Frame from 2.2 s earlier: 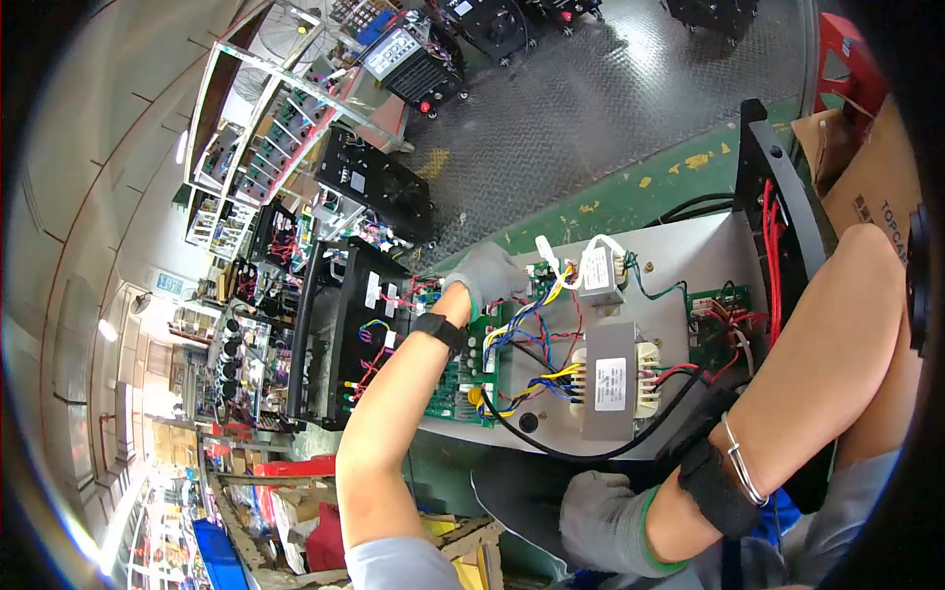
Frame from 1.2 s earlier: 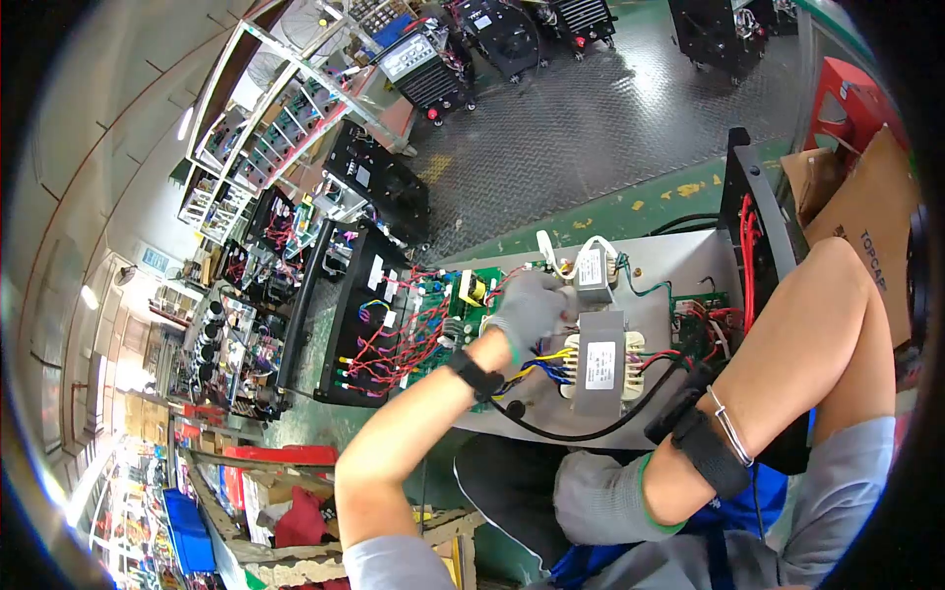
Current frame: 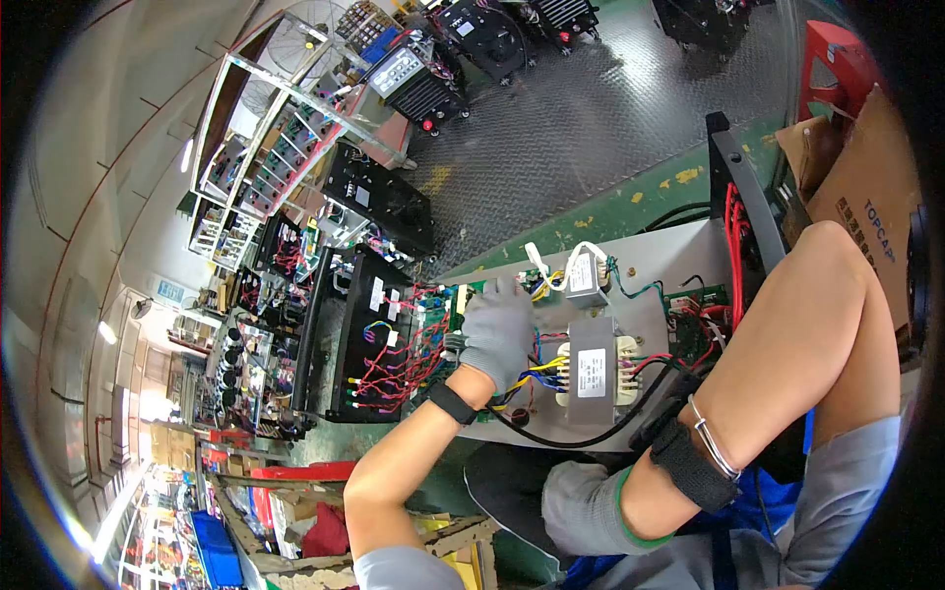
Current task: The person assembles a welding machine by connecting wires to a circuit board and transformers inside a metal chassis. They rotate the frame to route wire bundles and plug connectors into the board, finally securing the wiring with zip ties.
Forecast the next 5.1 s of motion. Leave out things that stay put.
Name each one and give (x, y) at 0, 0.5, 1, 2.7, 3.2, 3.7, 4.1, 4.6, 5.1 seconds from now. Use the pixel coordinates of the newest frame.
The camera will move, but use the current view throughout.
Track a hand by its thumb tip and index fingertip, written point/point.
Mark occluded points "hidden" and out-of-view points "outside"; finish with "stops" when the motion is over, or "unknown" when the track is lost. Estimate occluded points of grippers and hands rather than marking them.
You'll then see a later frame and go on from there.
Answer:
left hand: (525, 313)/(516, 298) (522, 307)/(516, 290) (392, 230)/(394, 223) (513, 288)/(499, 290) (514, 289)/(505, 291) (512, 286)/(504, 287) (398, 293)/(406, 278) (412, 286)/(411, 281) (377, 293)/(358, 275)

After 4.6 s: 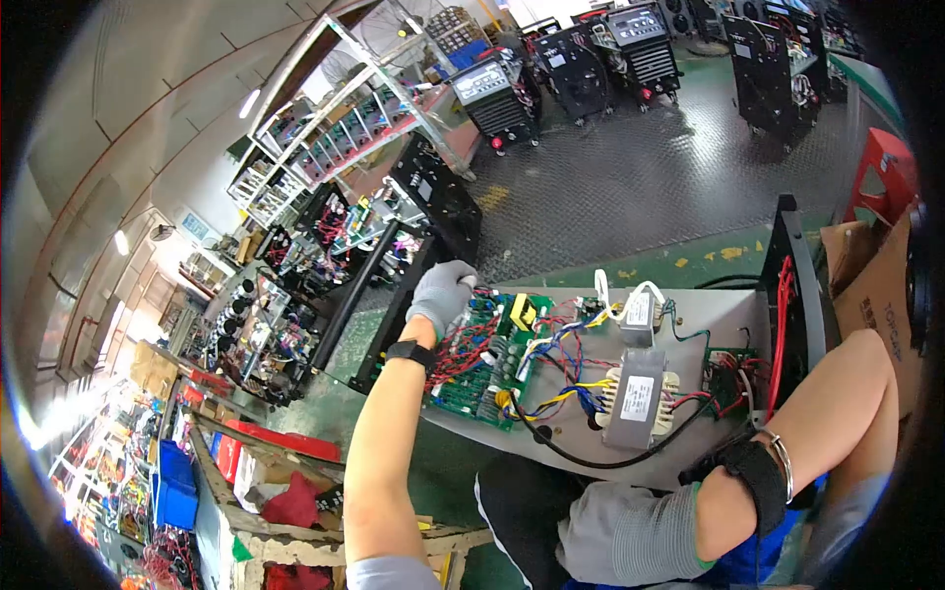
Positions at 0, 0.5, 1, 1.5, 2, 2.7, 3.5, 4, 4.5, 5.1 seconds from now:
open welding machine chassis: (573, 366) (573, 366) (572, 373) (591, 373) (594, 368) (585, 375) (555, 364) stops
red wire bundle with white connectors: (464, 347) (464, 347) (464, 347) (464, 347) (464, 347) (464, 347) (461, 347) (447, 355) stops
red and black twisted wire lead: (481, 295) (484, 286) (484, 286) (484, 286) (484, 286) (484, 286) (473, 280) (472, 288) (456, 289) (465, 286)
left hand: (472, 281)/(471, 277) (442, 277)/(430, 254) (362, 306)/(345, 301) (358, 312)/(346, 311) (355, 321)/(339, 317) (365, 331)/(343, 332) (546, 346)/(501, 324) (492, 332)/(473, 326) (475, 331)/(470, 334) (506, 332)/(480, 325)
right hand: (599, 545)/(593, 532) (670, 578)/(671, 566) outside/(616, 583) outside (763, 508)/(784, 500) (569, 397)/(587, 355) (492, 302)/(493, 300) (481, 310)/(479, 306) (473, 324)/(482, 320) (471, 301)/(475, 296)

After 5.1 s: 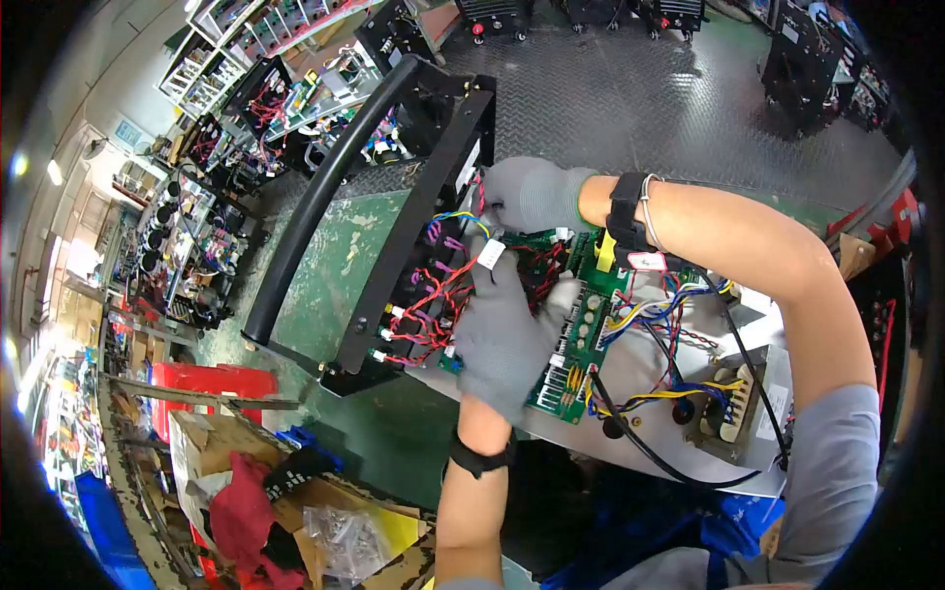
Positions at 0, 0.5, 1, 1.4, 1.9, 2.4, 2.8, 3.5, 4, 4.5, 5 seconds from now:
red wire bundle with white connectors: (450, 307) (427, 299) (448, 310) (458, 321) (460, 320) (453, 315) (457, 313) (459, 314) (456, 315) (449, 323) (446, 318)
left hand: (569, 289)/(516, 268) (529, 274)/(533, 239) (514, 338)/(514, 324) (513, 347)/(508, 331) (511, 349)/(506, 335) (512, 354)/(505, 327) (501, 351)/(497, 317) (502, 338)/(483, 307) (513, 339)/(496, 317) (521, 334)/(516, 351) (556, 336)/(505, 294)
right hand: (491, 221)/(494, 212) (504, 217)/(508, 212) (501, 223)/(494, 220) (501, 225)/(502, 219) (501, 232)/(501, 226) (505, 235)/(502, 223) (544, 333)/(539, 308) (515, 304)/(541, 285) (525, 301)/(528, 299) (509, 332)/(534, 325) (506, 258)/(513, 239)

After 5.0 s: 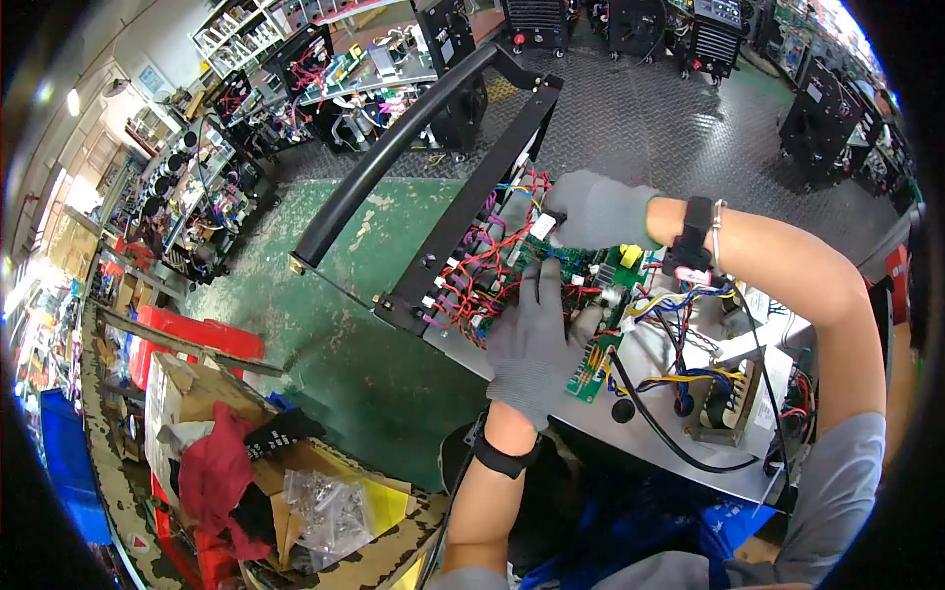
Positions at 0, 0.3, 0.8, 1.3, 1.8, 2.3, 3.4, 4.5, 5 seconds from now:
left hand: (590, 309)/(549, 265) (586, 321)/(556, 299) (587, 319)/(554, 306) (587, 310)/(537, 277) (529, 333)/(479, 307) (528, 313)/(512, 309) (462, 321)/(425, 310) (417, 324)/(335, 307) (415, 327)/(337, 310)
right hand: (553, 234)/(559, 220) (522, 253)/(515, 236) (525, 247)/(528, 243) (500, 274)/(514, 272) (517, 255)/(510, 245) (523, 296)/(537, 291) (513, 266)/(503, 254) (497, 271)/(469, 265) (512, 208)/(510, 224)

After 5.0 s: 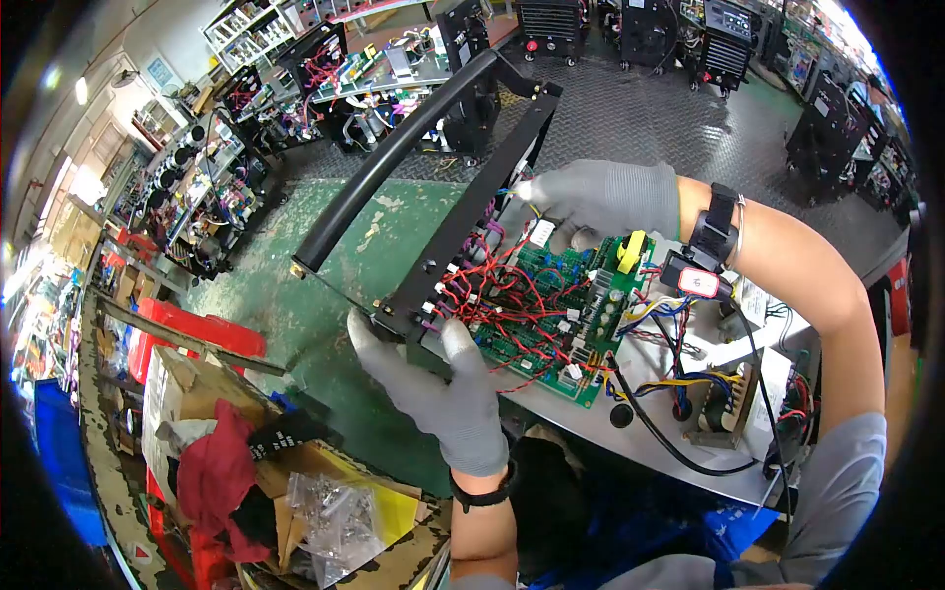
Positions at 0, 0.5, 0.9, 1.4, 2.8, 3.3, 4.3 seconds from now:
red and black twisted wire lead: (569, 192) (569, 192) (559, 184) (555, 184) (516, 192) stops
right hand: (537, 215)/(534, 230) (557, 162)/(562, 176) (575, 208)/(570, 198) (589, 194)/(587, 181) (522, 209)/(515, 208) (528, 218)/(527, 217) (521, 253)/(519, 240)

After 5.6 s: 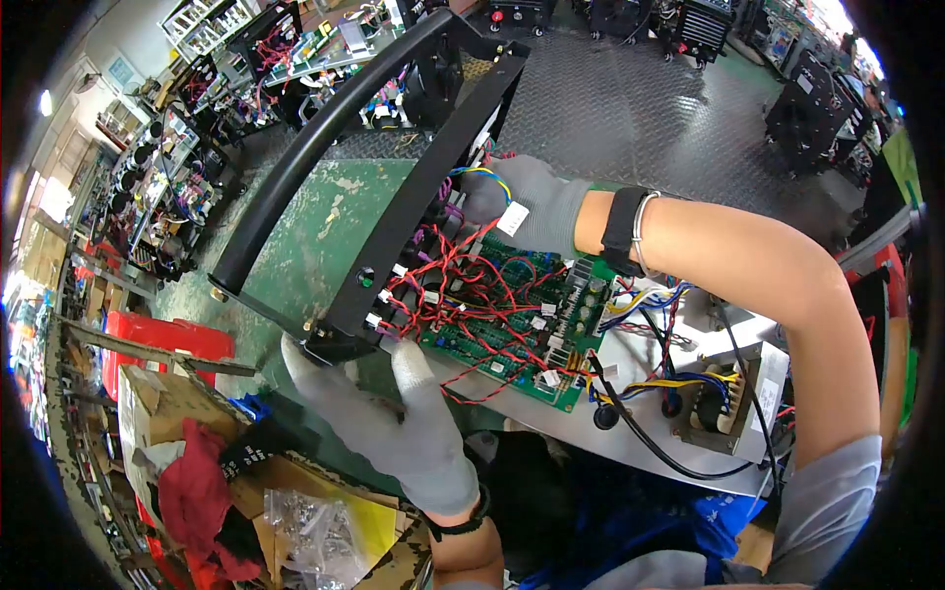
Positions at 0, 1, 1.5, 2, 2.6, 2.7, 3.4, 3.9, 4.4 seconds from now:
red and black twisted wire lead: (499, 159) (523, 177) (522, 168) (496, 171) (528, 170) (528, 170) (528, 170) (528, 170) hidden
right hand: (469, 211)/(466, 209) (517, 157)/(527, 160) (532, 150)/(539, 153) (520, 189)/(517, 180) (467, 266)/(473, 248) (462, 246)/(477, 248) (449, 225)/(459, 225) (451, 234)/(467, 243) (475, 217)/(493, 202)

